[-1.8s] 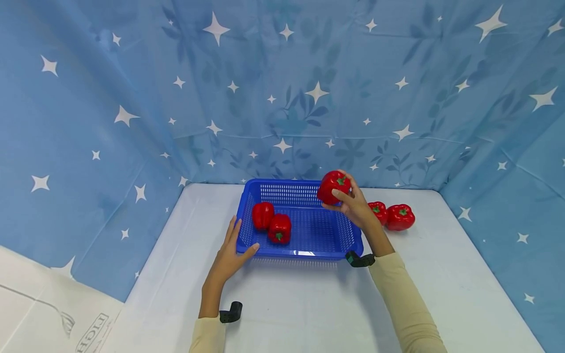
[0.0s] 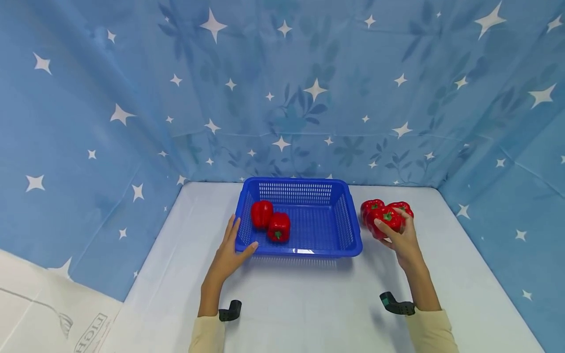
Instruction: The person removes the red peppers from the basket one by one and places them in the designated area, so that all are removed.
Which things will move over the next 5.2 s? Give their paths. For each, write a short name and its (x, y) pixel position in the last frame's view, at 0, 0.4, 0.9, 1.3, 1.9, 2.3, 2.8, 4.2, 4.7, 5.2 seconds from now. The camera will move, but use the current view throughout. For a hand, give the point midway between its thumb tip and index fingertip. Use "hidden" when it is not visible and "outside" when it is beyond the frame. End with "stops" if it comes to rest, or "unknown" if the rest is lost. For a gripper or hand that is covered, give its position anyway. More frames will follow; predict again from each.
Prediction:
red bell pepper: (386, 222) (384, 231) stops
right hand: (393, 214) (392, 226) stops

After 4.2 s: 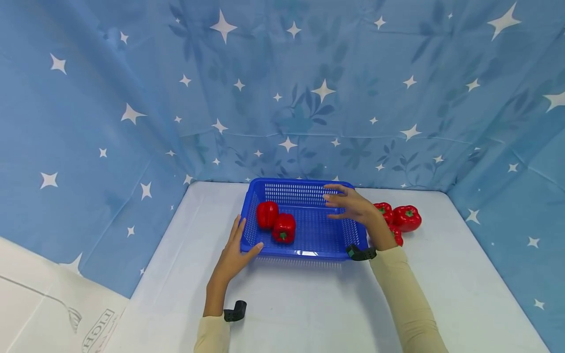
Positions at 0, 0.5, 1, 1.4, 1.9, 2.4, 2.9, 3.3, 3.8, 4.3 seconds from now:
red bell pepper: (284, 228) (284, 228) (284, 228) (284, 228) (284, 229) (288, 227) (292, 221) (293, 217) (296, 212) (300, 207)
right hand: (329, 192) (303, 206) (291, 213) (287, 217) (285, 221) (289, 221) (292, 214) (294, 208) (296, 207) (302, 202)

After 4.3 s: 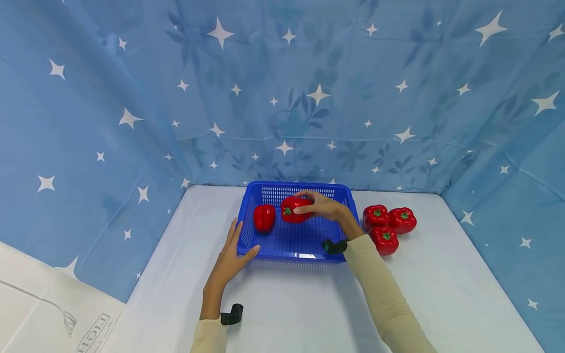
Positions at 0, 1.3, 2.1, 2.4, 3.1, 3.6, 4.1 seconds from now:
red bell pepper: (297, 209) (312, 191) (343, 187) (360, 189) (421, 216) (422, 236) (414, 242)
right hand: (299, 204) (322, 187) (353, 184) (372, 186) (433, 215) (436, 232) (427, 239)

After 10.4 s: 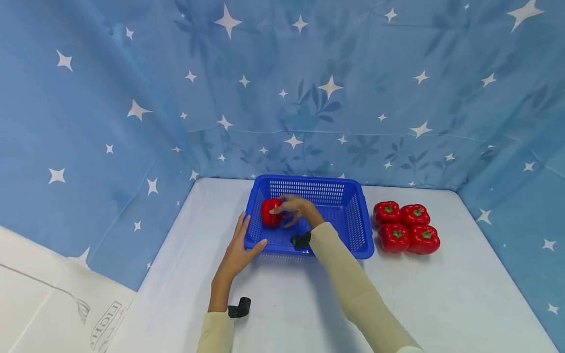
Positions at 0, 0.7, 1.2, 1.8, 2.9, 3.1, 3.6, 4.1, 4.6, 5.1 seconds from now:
red bell pepper: (272, 213) (272, 215) (277, 211) (281, 205) (292, 200) (293, 200) (303, 196) (316, 199) (331, 205) (362, 210)
right hand: (279, 207) (281, 208) (283, 207) (287, 199) (298, 190) (300, 190) (310, 188) (322, 195) (337, 201) (369, 207)

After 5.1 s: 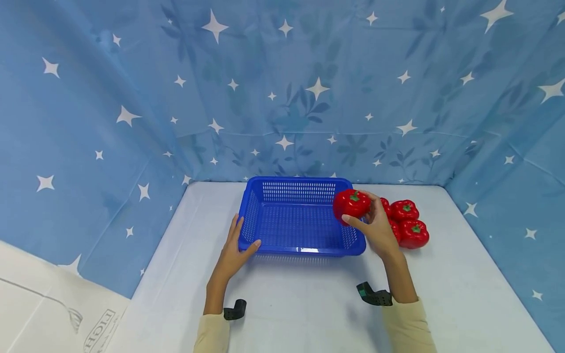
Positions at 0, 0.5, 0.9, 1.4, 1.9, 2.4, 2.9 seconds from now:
red bell pepper: (351, 207) (395, 220) (408, 237) (403, 257) (397, 258) stops
right hand: (359, 204) (401, 218) (413, 236) (407, 256) (402, 259) stops

